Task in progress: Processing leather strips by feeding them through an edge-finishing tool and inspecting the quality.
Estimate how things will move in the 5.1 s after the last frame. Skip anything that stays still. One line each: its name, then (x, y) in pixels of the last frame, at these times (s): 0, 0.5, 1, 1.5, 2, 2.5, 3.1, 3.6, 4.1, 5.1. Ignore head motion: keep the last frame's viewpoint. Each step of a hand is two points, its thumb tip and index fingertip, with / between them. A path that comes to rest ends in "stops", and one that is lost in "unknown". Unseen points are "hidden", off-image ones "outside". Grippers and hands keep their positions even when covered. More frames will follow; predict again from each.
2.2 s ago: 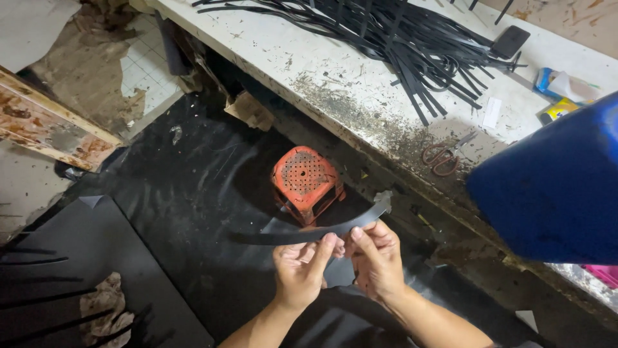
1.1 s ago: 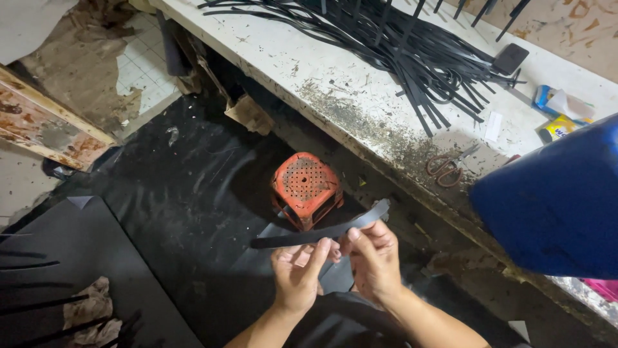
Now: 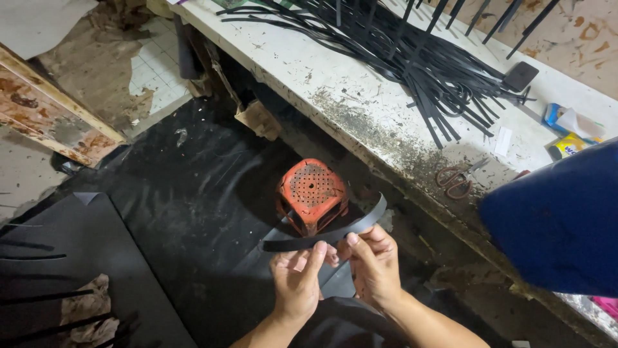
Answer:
black leather strip: (338, 235) (339, 232) (347, 226) (341, 211) (305, 213) (299, 157) (293, 83) (277, 47) outside hidden
left hand: (323, 243)/(335, 259) (298, 252)/(306, 267) (301, 249)/(306, 267) (273, 251)/(278, 261) (275, 237)/(281, 245) (273, 183)/(275, 189) (262, 112)/(266, 121) (242, 75)/(247, 85) (234, 33)/(225, 12) unknown
right hand: (351, 235)/(347, 237) (368, 222)/(368, 233) (339, 237)/(337, 243) (411, 183)/(405, 186) (363, 186)/(371, 200) (344, 135)/(357, 150) (339, 76)/(365, 49) (323, 38)/(343, 14) outside unknown

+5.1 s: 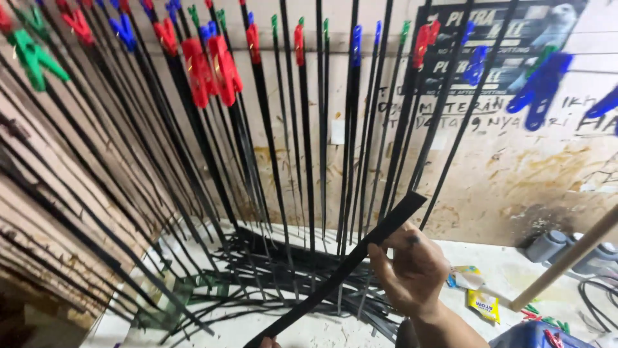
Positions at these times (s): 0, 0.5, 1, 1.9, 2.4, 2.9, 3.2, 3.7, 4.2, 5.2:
black leather strip: (333, 281) (372, 250) (406, 225) (467, 192) (454, 188) (448, 194) (452, 196) (446, 195) (448, 177) (439, 178)
small blue clothespin: (475, 66) (475, 66) (475, 66) (475, 66) (473, 71) (481, 49) (483, 49) (484, 57) (480, 63) (472, 55)
right hand: (371, 247)/(378, 250) (404, 219)/(416, 230) (419, 200)/(431, 212) (481, 159)/(482, 162) (462, 80)/(464, 63) (479, 44)/(472, 45) (475, 48)/(477, 29) (480, 35)/(480, 32) (478, 46)/(479, 37) (479, 41)/(478, 28)

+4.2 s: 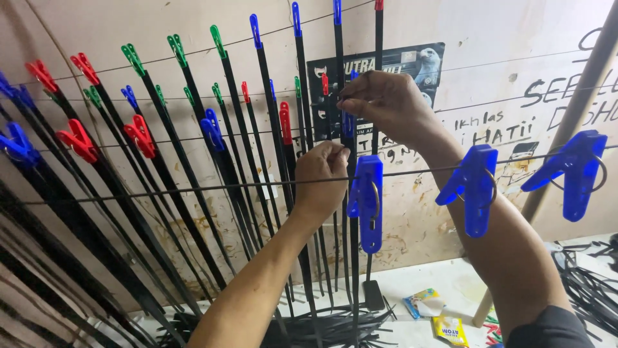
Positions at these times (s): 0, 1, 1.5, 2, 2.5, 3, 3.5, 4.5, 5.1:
black leather strip: (354, 242) (346, 242) outside stops
left hand: (345, 151)/(349, 154) (353, 179)/(337, 157) (349, 226)/(336, 195) outside outside outside outside outside outside
right hand: (341, 105)/(342, 95) (343, 99)/(342, 85) (372, 143)/(369, 135) (355, 281)/(358, 283) outside outside outside outside outside

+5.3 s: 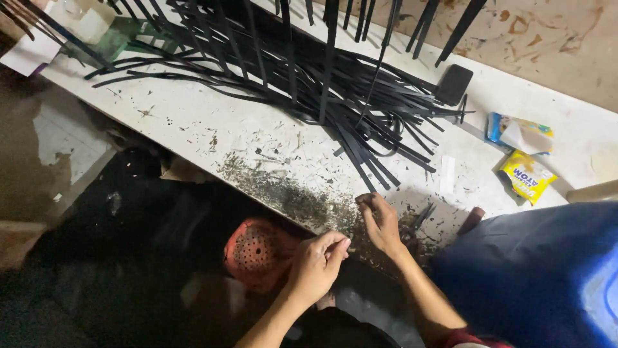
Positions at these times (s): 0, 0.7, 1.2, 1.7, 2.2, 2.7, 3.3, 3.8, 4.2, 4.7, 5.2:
black leather strip: hidden hidden (270, 99) (269, 101) (255, 132) (321, 148) (316, 132) (352, 166) (317, 165) (292, 156) (323, 148)
narrow curled black leather strip: hidden hidden hidden hidden (218, 134) (245, 143) (259, 131) (259, 156) (273, 170) (270, 132) (221, 151)
left hand: (347, 242)/(346, 248) (339, 228)/(333, 248) (317, 199)/(322, 199) (313, 189)/(317, 191) (300, 174)/(304, 172) (300, 145)/(296, 133) (282, 146)/(276, 129) (367, 182)/(372, 173) (295, 199)/(282, 177) (243, 128)/(242, 119) (330, 177)/(354, 162)
right hand: (363, 203)/(357, 202) (339, 182)/(340, 173) (313, 152)/(319, 135) (307, 138)/(303, 119) (287, 160)/(292, 160) (344, 166)/(346, 163) (375, 191)/(381, 189) (371, 188)/(377, 182) (392, 192)/(395, 190) (395, 222)/(399, 218) (367, 190)/(371, 193)

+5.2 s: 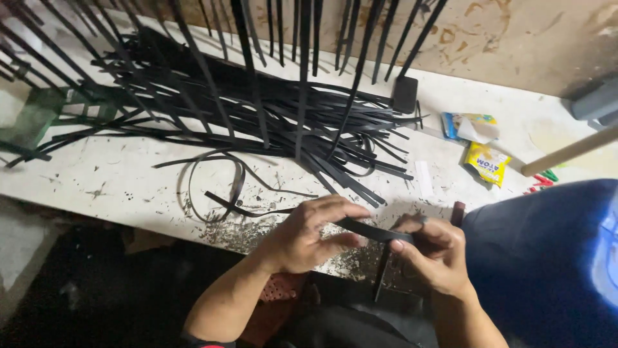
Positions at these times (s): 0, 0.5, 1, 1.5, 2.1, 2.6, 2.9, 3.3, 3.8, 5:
black leather strip: (352, 225) (416, 256) (442, 260) (451, 246) (477, 264) (474, 248) (449, 256) (437, 268) (416, 257) (538, 284)
left hand: (359, 246)/(371, 219) (414, 262)/(408, 252) (416, 259)/(423, 248) (411, 244)/(423, 227) (449, 269)/(443, 246) (459, 225)/(474, 220) (443, 251)/(455, 246) (434, 277)/(435, 269) (411, 265)/(416, 246) (518, 295)/(510, 263)
right hand: (392, 243)/(394, 243) (425, 258)/(426, 248) (446, 266)/(447, 254) (466, 274)/(467, 261) (471, 268)/(486, 256) (430, 271)/(424, 261) (446, 277)/(465, 294) (461, 298)/(460, 296) (467, 296)/(468, 293) (498, 286)/(492, 272)

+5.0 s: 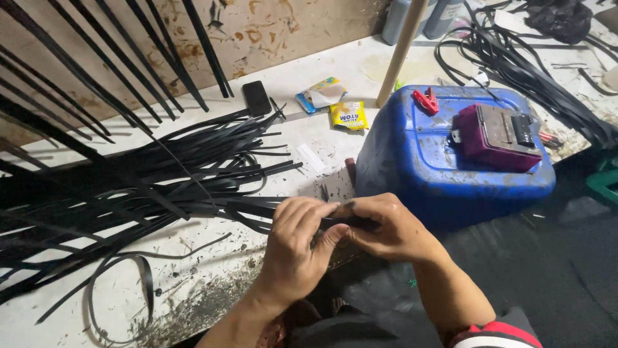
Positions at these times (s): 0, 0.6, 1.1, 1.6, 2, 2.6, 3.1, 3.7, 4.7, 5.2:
black leather strip: (333, 220) (407, 190) (533, 125) (559, 111) (575, 96) (584, 99) (588, 100) (599, 103) (596, 101) (561, 112)
thin black applicator stick: (488, 90) (488, 90) (488, 90) (499, 99) (453, 105) (521, 135) (517, 141) (577, 154) (483, 107) (458, 102)
left hand: (348, 230)/(337, 206) (381, 180)/(381, 174) (523, 124)/(510, 123) (546, 109)/(530, 105) (558, 96)/(548, 94) (564, 103)/(557, 99) (566, 103)/(560, 102) (574, 105)/(570, 105) (571, 105)/(569, 102) (542, 113)/(534, 111)
right hand: (338, 231)/(335, 221) (439, 207)/(435, 199) (534, 131)/(535, 129) (560, 87)/(547, 94) (485, 108)/(487, 108) (561, 135)/(555, 125) (552, 138)/(543, 131) (565, 143)/(558, 136) (521, 113)/(519, 109) (501, 95)/(500, 98)

